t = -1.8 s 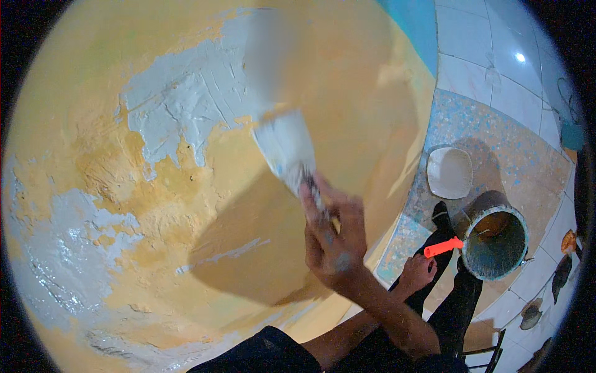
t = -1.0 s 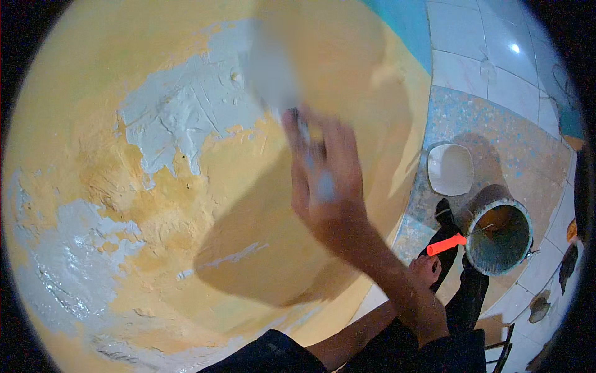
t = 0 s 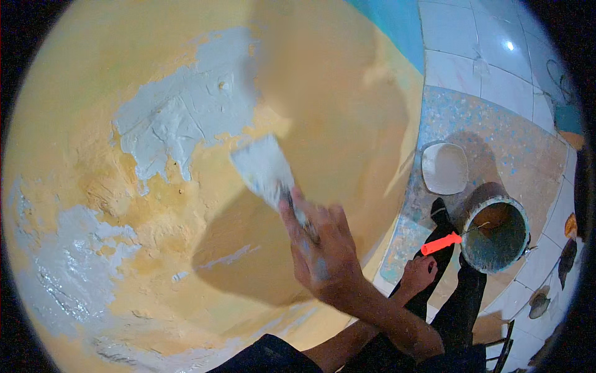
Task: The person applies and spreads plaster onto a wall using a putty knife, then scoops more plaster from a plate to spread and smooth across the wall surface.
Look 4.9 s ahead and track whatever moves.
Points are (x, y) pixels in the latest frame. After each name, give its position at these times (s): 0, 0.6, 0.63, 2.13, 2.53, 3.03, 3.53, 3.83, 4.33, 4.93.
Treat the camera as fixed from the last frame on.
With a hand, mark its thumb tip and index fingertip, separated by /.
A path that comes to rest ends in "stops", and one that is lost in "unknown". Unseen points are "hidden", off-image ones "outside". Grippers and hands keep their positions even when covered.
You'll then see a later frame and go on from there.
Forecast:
putty knife with green-tipped handle: (281, 193) (247, 116) (237, 106) (261, 102) (211, 110) (178, 152) (189, 178) (332, 257) (478, 273) (470, 351)
left hand: (434, 265)/(430, 262) (435, 263)/(431, 261) (434, 263)/(431, 261) (435, 268)/(432, 264) (437, 270)/(434, 268) (441, 272)/(439, 269) (442, 272)/(439, 270) (442, 273)/(439, 271) (422, 285)/(421, 280) (414, 341)/(417, 339)
right hand: (298, 228)/(284, 185) (286, 203)/(258, 154) (280, 192)/(250, 143) (296, 152)/(263, 119) (259, 169)/(223, 136) (228, 202)/(191, 176) (242, 220)/(194, 195) (352, 281)/(338, 266) (480, 293)/(482, 276) (466, 359)/(471, 344)

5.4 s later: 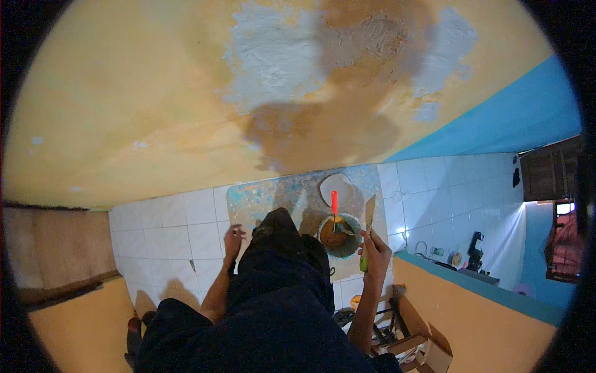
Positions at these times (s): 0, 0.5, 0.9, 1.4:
putty knife with green-tipped handle: (367, 232) (307, 213) (272, 222) (267, 107)
left hand: (240, 229)/(241, 226) (151, 142)/(151, 134) (90, 124)/(92, 117) (93, 94)/(89, 87)
right hand: (364, 237)/(365, 230) (305, 226)/(310, 216) (267, 226)/(269, 220) (246, 123)/(272, 114)

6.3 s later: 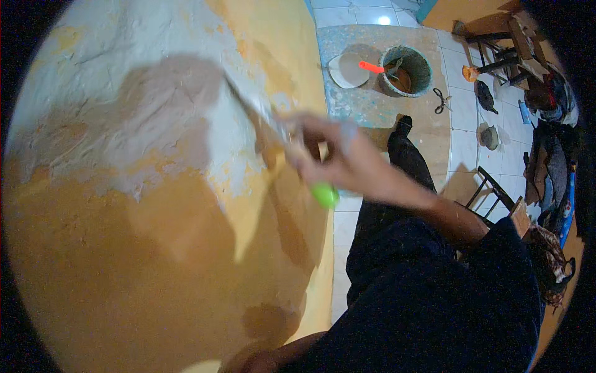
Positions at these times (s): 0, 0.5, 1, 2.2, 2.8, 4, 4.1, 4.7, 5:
putty knife with green-tipped handle: (276, 128) (281, 121) (276, 87) (314, 159) (317, 113) (435, 144) (433, 130) (344, 5) outside
right hand: (298, 166)/(279, 122) (316, 154)/(291, 118) (315, 125)/(286, 90) (346, 176)/(316, 156) (365, 121)/(316, 107) (475, 169)/(427, 142) (466, 150)/(428, 126) (355, 19)/(347, 8) outside

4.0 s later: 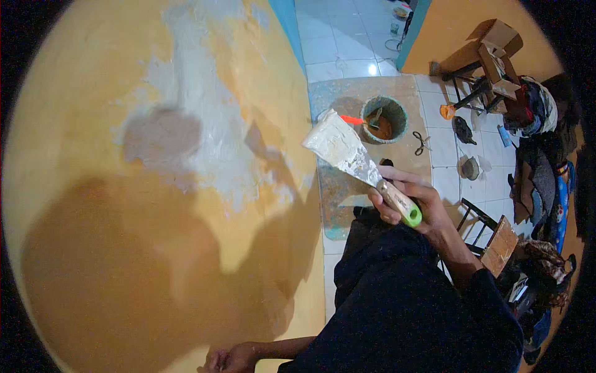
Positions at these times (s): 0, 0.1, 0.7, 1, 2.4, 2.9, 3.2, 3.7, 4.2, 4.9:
putty knife with green-tipped handle: (370, 174) (373, 166) (322, 70) (286, 51) (282, 57) (283, 55) (275, 50) (272, 47) (258, 43) (265, 54)
left hand: outside outside (285, 156)/(273, 152) (319, 142)/(313, 138) (224, 44)/(214, 38) (224, 46)/(214, 43) (223, 48)/(216, 45) (221, 49)/(214, 46) (226, 45)/(218, 43) (234, 41)/(223, 39)
right hand: (400, 186)/(366, 174) (400, 175)/(371, 164) (330, 82)/(325, 72) (293, 61)/(291, 45) (285, 65)/(280, 51) (286, 58)/(283, 51) (280, 58)/(278, 48) (275, 54)/(276, 46) (261, 53)/(262, 39) (271, 63)/(269, 48)

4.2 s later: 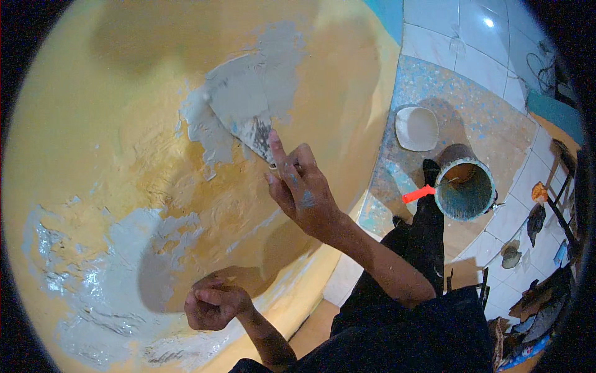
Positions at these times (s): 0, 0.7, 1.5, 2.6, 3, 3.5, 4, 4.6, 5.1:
putty knife with green-tipped handle: (265, 147) (280, 183) (278, 140) (305, 201) (311, 179) (303, 198) (287, 226) (293, 166) (311, 130)
right hand: (273, 177)/(275, 134) (289, 208)/(286, 175) (286, 185)/(294, 145) (311, 226)/(314, 192) (322, 204)/(317, 171) (312, 229)/(307, 191) (298, 254)/(298, 210) (300, 208)/(299, 171) (300, 198)/(307, 150)

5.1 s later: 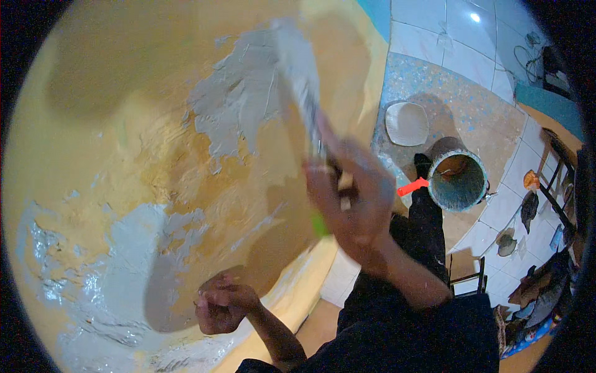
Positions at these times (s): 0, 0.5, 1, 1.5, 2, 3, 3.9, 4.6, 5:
putty knife with green-tipped handle: (312, 124) (325, 98) (322, 94) (324, 90) (308, 86) (264, 138) (267, 146) (287, 219) (441, 214)
left hand: (203, 295)/(191, 303) (210, 286)/(198, 292) (205, 285)/(194, 293) (206, 287)/(192, 294) (207, 290)/(196, 299) (209, 295)/(199, 305) (207, 282)/(195, 291) (206, 281)/(194, 290) (191, 283)/(176, 280)
right hand: (303, 191)/(309, 143) (315, 146)/(319, 124) (330, 145)/(330, 124) (328, 148)/(328, 124) (317, 143)/(319, 104) (277, 178)/(275, 140) (277, 190)/(279, 147) (305, 262)/(306, 226) (438, 221)/(441, 215)

